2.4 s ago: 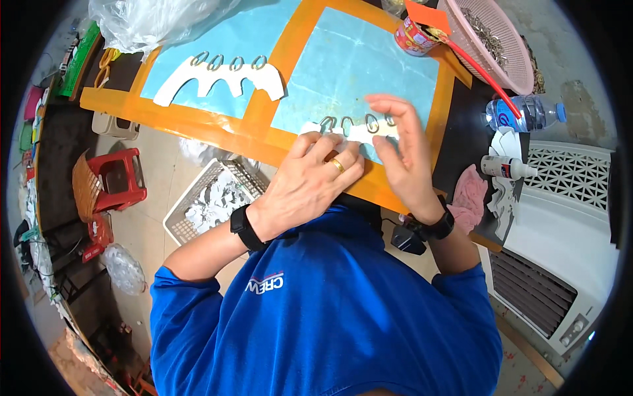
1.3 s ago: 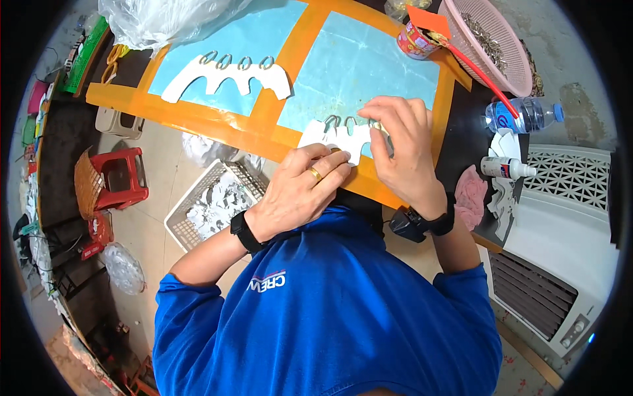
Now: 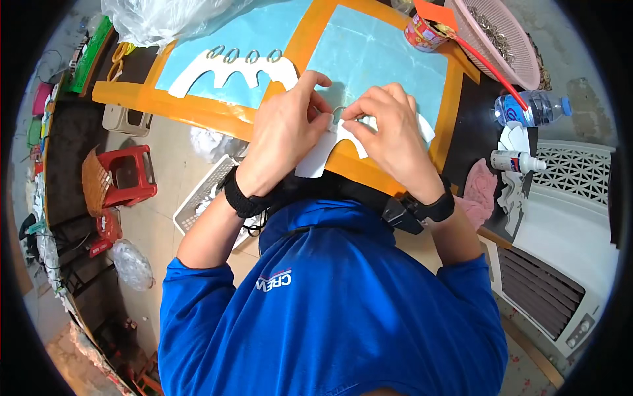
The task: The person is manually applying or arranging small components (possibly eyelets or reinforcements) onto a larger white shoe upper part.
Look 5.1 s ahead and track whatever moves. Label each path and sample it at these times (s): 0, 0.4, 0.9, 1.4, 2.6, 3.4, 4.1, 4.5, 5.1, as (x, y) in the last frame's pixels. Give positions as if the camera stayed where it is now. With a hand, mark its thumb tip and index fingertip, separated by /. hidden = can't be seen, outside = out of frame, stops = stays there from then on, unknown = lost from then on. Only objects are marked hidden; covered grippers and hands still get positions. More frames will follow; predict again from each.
left hand: (324, 117)/(326, 86) (327, 116)/(328, 91) (317, 112)/(316, 98) (315, 110)/(313, 97) (314, 134)/(330, 116) (325, 134)/(329, 123) (325, 123)/(325, 119) (323, 130)/(328, 116) (314, 142)/(323, 131)
right hand: (348, 125)/(350, 120) (348, 122)/(351, 120) (350, 123)/(354, 121) (352, 123)/(357, 121) (354, 124)/(348, 118) (346, 135)/(349, 124) (343, 130)/(348, 130) (346, 132)/(352, 129) (349, 138)/(352, 139)

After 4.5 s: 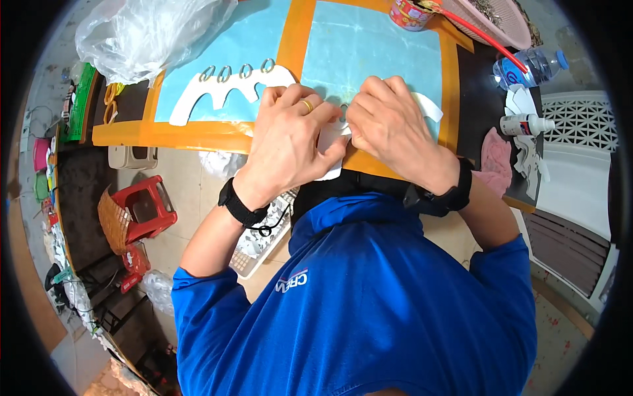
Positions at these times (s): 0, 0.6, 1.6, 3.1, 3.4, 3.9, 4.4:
left hand: (331, 130)/(333, 115) (324, 143)/(331, 131) (349, 171)/(337, 133) (339, 165)/(334, 134) (344, 168)/(343, 128) (349, 172)/(348, 129) (358, 183)/(354, 129)
right hand: (354, 127)/(359, 123) (358, 133)/(362, 134) (370, 151)/(357, 132) (370, 152)/(359, 133) (373, 149)/(360, 134) (386, 138)/(380, 125) (371, 141)/(361, 124)

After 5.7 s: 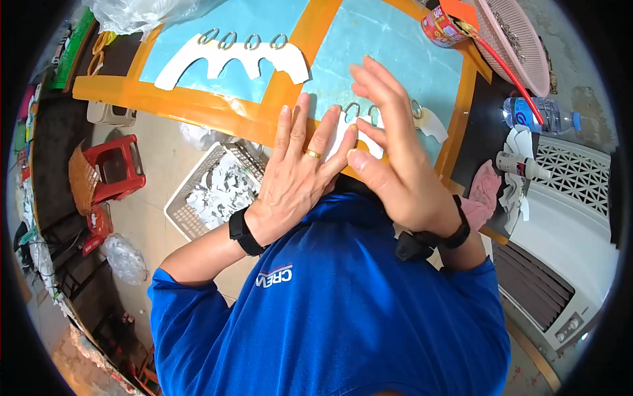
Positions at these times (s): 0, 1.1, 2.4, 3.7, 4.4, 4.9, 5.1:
left hand: (327, 169)/(355, 126) (322, 164)/(354, 127) (323, 166)/(354, 126) (327, 131)/(320, 87) (330, 150)/(364, 117) (350, 183)/(385, 155) (348, 185)/(381, 154)
right hand: (353, 152)/(356, 71) (369, 107)/(344, 73) (379, 125)/(366, 65) (367, 142)/(352, 78) (372, 134)/(357, 72) (392, 115)/(370, 60) (396, 112)/(374, 60)

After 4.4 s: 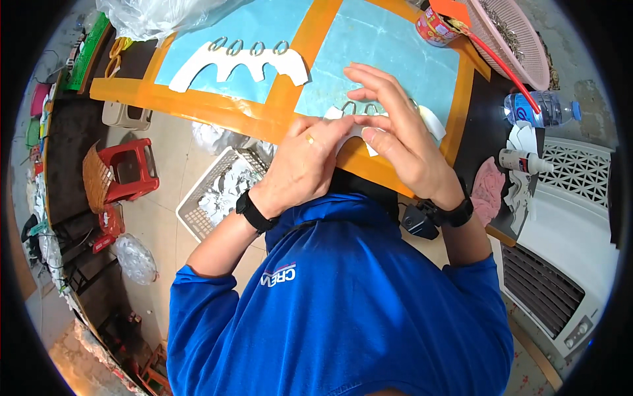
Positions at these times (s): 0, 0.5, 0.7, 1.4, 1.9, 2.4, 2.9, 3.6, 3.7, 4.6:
white scalloped shoe upper piece with metal rings: (366, 127) (368, 127) (368, 128) (376, 126) (377, 119) (379, 118) (380, 122) (375, 105) (372, 104) (380, 107)
left hand: (330, 149)/(358, 114) (351, 181)/(383, 152) (349, 183)/(378, 151) (344, 175)/(372, 143) (372, 123)/(375, 91) (372, 124)/(378, 95) (378, 120)/(390, 97) (369, 144)/(374, 137) (374, 134)/(382, 133) (397, 125)/(397, 127)
right hand: (366, 129)/(348, 73) (383, 110)/(361, 61) (386, 107)/(365, 61) (423, 99)/(403, 61) (407, 117)/(402, 87) (397, 138)/(398, 97) (396, 127)/(392, 96) (402, 109)/(393, 100) (403, 111)/(392, 102) (409, 113)/(394, 101)

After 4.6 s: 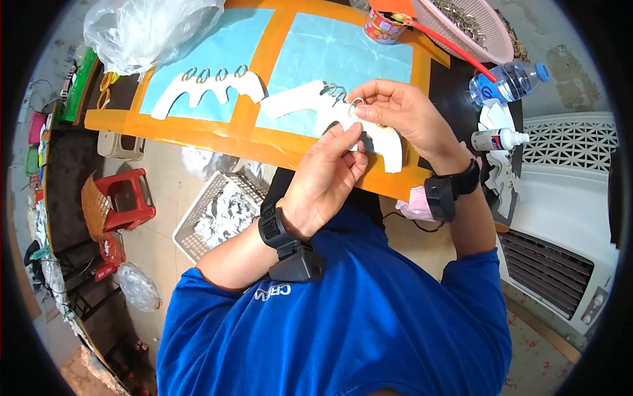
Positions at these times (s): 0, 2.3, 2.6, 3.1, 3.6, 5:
white scalloped shoe upper piece with metal rings: (332, 110) (315, 110) (318, 111) (320, 104) (325, 114) (327, 113)
left hand: (351, 124)/(352, 126) (345, 115)/(323, 103) (345, 115)/(327, 103) (331, 107)/(344, 109) (335, 121)/(340, 77) (348, 119)/(348, 76)
right hand: (359, 110)/(347, 102) (352, 109)/(354, 104) (348, 111)/(354, 105) (357, 105)/(363, 99) (359, 112)/(364, 108) (365, 122)/(362, 115)

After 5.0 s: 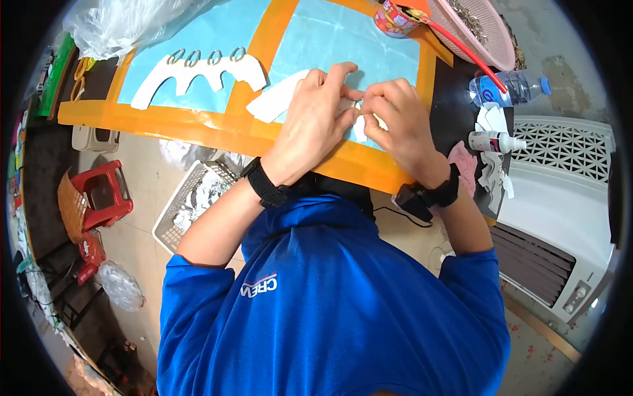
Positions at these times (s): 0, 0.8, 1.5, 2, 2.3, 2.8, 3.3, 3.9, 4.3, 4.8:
white scalloped shoe upper piece with metal rings: (330, 105) (332, 106) (336, 108) (339, 109) stops
left hand: (352, 112)/(358, 68) (352, 111)/(361, 70) (356, 113)/(360, 86) (350, 111)/(365, 98) (341, 121)/(357, 110) (334, 131)/(359, 117) (333, 132)/(357, 118) (341, 132)/(362, 119) (342, 134)/(363, 119) (336, 132)/(362, 116)
right hand: (369, 117)/(368, 109) (370, 106)/(362, 80) (369, 120)/(371, 109) (373, 138)/(367, 127) (370, 146)/(367, 130) (381, 141)/(378, 127) (377, 114)/(381, 111) (369, 107)/(376, 105) (370, 111)/(382, 110) (380, 115)/(374, 103)

